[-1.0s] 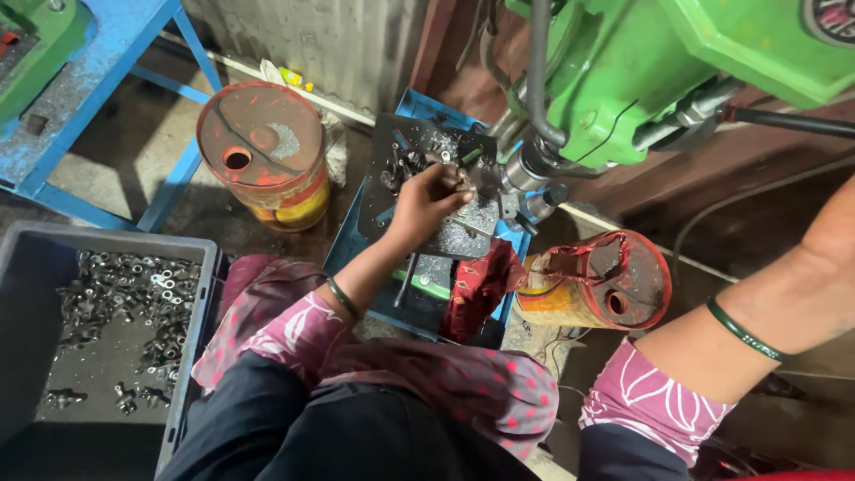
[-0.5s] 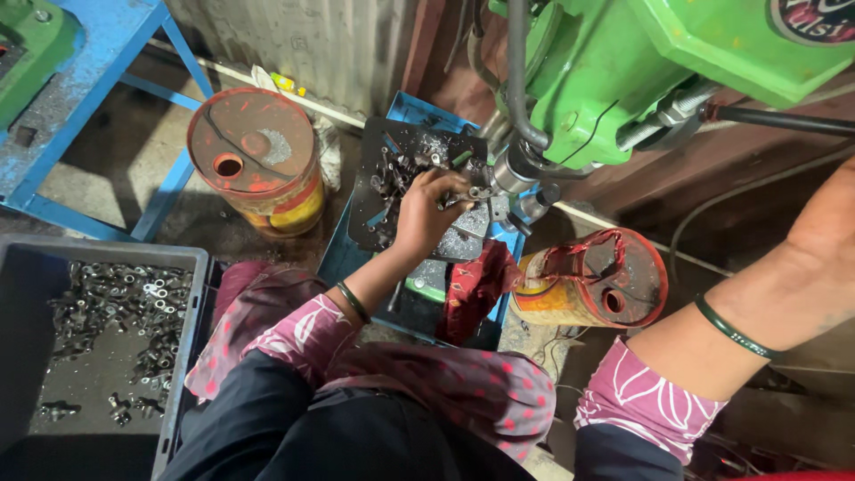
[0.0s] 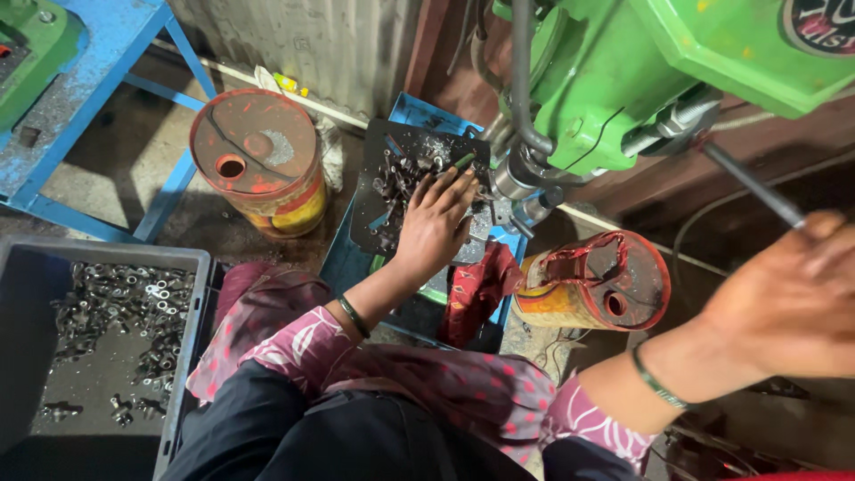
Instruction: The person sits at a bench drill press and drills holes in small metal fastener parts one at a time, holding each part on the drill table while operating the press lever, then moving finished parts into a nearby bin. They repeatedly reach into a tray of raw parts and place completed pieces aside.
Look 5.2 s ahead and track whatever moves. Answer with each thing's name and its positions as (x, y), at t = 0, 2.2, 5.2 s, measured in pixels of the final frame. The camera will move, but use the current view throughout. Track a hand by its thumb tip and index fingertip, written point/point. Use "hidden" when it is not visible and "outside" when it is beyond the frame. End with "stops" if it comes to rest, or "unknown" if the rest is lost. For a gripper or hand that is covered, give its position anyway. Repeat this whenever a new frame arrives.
left hand: (467, 221)/(475, 182) (467, 205)/(473, 190) (400, 259)/(394, 224)

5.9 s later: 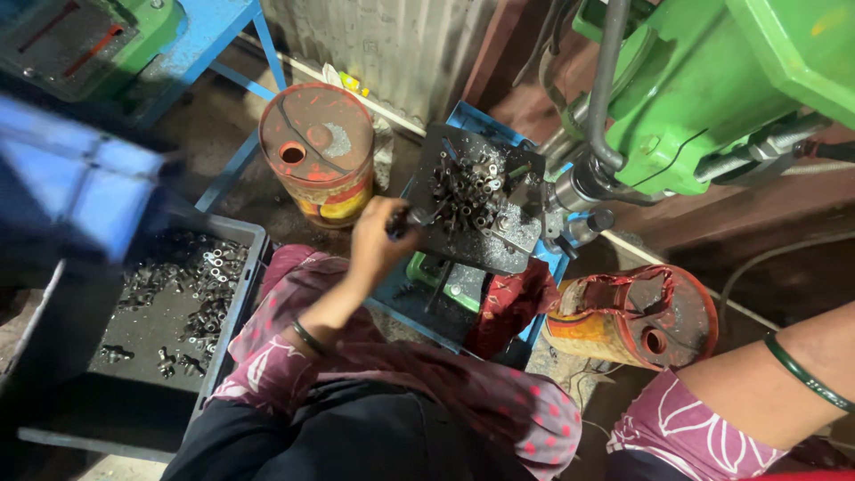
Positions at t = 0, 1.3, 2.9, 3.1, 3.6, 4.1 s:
shallow blue-grey plastic bin: (67, 174) (67, 174) (308, 122) stops
small bunch of metal fasteners: (405, 220) (321, 126) (345, 112) stops
left hand: (412, 229)/(404, 205) (347, 124)/(288, 103) (342, 184)/(286, 193) (332, 188)/(286, 198) (483, 207)/(477, 188) (512, 217)/(511, 204)

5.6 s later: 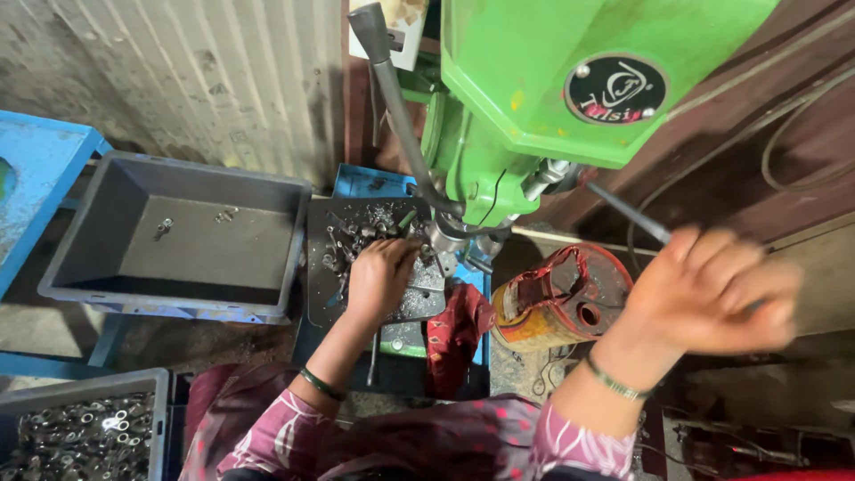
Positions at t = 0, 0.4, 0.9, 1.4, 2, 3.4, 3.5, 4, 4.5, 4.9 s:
black drill press feed lever: (635, 216) (676, 130) (674, 136) (669, 134) (667, 137) hidden hidden hidden hidden hidden
small metal eye fastener: (423, 250) (424, 252) (418, 250) (420, 249) (421, 250) (419, 247) (411, 249) (207, 285) stops
small metal eye fastener: hidden hidden hidden hidden hidden hidden hidden hidden (372, 245) (417, 250)
left hand: (414, 254)/(412, 248) (415, 254)/(406, 257) (406, 262)/(409, 245) (404, 259)/(406, 244) (407, 262)/(411, 245) (406, 259)/(409, 240) (402, 256)/(398, 247) (381, 292)/(387, 269) (384, 263)/(379, 248) (425, 259)/(412, 242)
right hand: (799, 292)/(739, 287) outside/(805, 129) outside/(801, 146) (838, 132)/(777, 151) (829, 140)/(773, 159) unknown

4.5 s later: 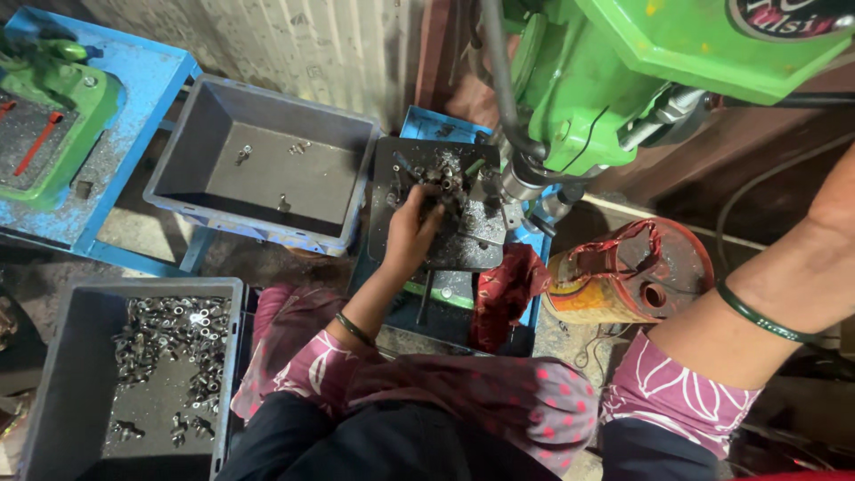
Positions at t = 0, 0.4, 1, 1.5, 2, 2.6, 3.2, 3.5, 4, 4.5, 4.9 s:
black drill press feed lever: hidden hidden hidden hidden hidden hidden hidden (737, 182) (738, 183) (811, 57) (805, 60)
small metal eye fastener: (434, 191) (481, 201) (492, 206) (491, 206) (481, 202) (492, 203) (495, 199) (493, 202) (482, 193) (486, 193) (471, 192)
left hand: (444, 211)/(441, 195) (487, 211)/(476, 192) (493, 212)/(485, 199) (494, 210)/(485, 201) (479, 205)/(471, 189) (491, 206)/(480, 199) (496, 200)/(481, 195) (495, 199)/(480, 187) (448, 189)/(437, 174) (483, 176)/(475, 188) (467, 195)/(465, 183)

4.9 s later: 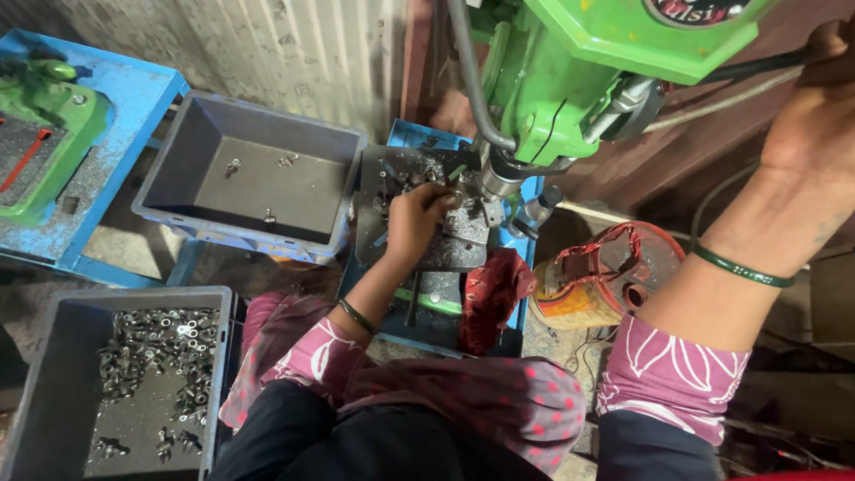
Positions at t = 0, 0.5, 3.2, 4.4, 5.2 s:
black drill press feed lever: (755, 67) (755, 73) (758, 87) (735, 128) (686, 180)
small metal eye fastener: (456, 196) (473, 199) (303, 200) stops
small metal eye fastener: hidden hidden (441, 201) (472, 194) (475, 194)
left hand: (452, 200)/(450, 190) (467, 210)/(468, 194) (453, 214)/(449, 191) (475, 210)/(463, 197) (469, 213)/(464, 198)
right hand: outside outside outside outside/(841, 199) (814, 291)/(768, 278)

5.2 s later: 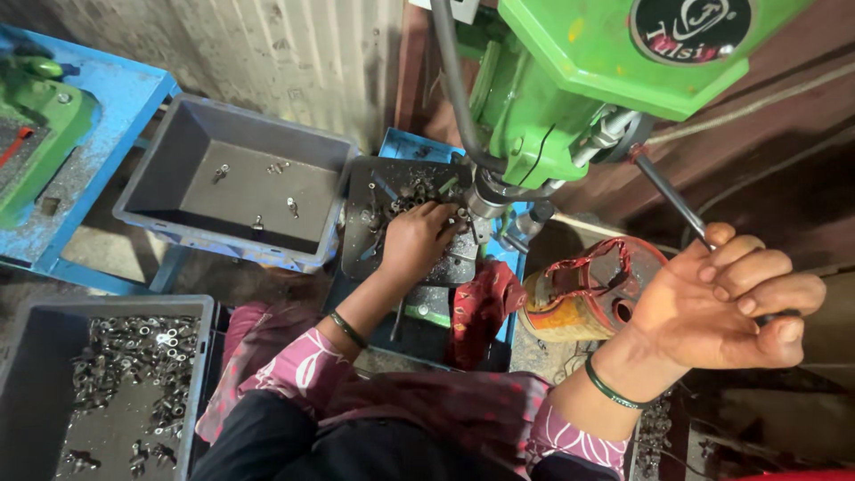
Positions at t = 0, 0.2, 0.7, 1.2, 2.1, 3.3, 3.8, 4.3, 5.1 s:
black drill press feed lever: (676, 202) (679, 202) (748, 122) (745, 124) (691, 202) hidden hidden (745, 127) (687, 201)
small metal eye fastener: (461, 215) (458, 214) (451, 217) (448, 223) (447, 216) (250, 233) stops
small metal eye fastener: hidden hidden hidden hidden hidden hidden (377, 194) (451, 204) (466, 211)
left hand: (459, 226)/(454, 210) (453, 222)/(456, 209) (451, 214)/(443, 213) (449, 225)/(451, 213) (448, 231)/(460, 204) (369, 200)/(360, 196) (389, 200)/(370, 191) (458, 215)/(450, 202) (453, 237)/(460, 206)
right hand: (801, 319)/(756, 304) (807, 321)/(756, 306) outside outside (820, 329)/(763, 305) unknown

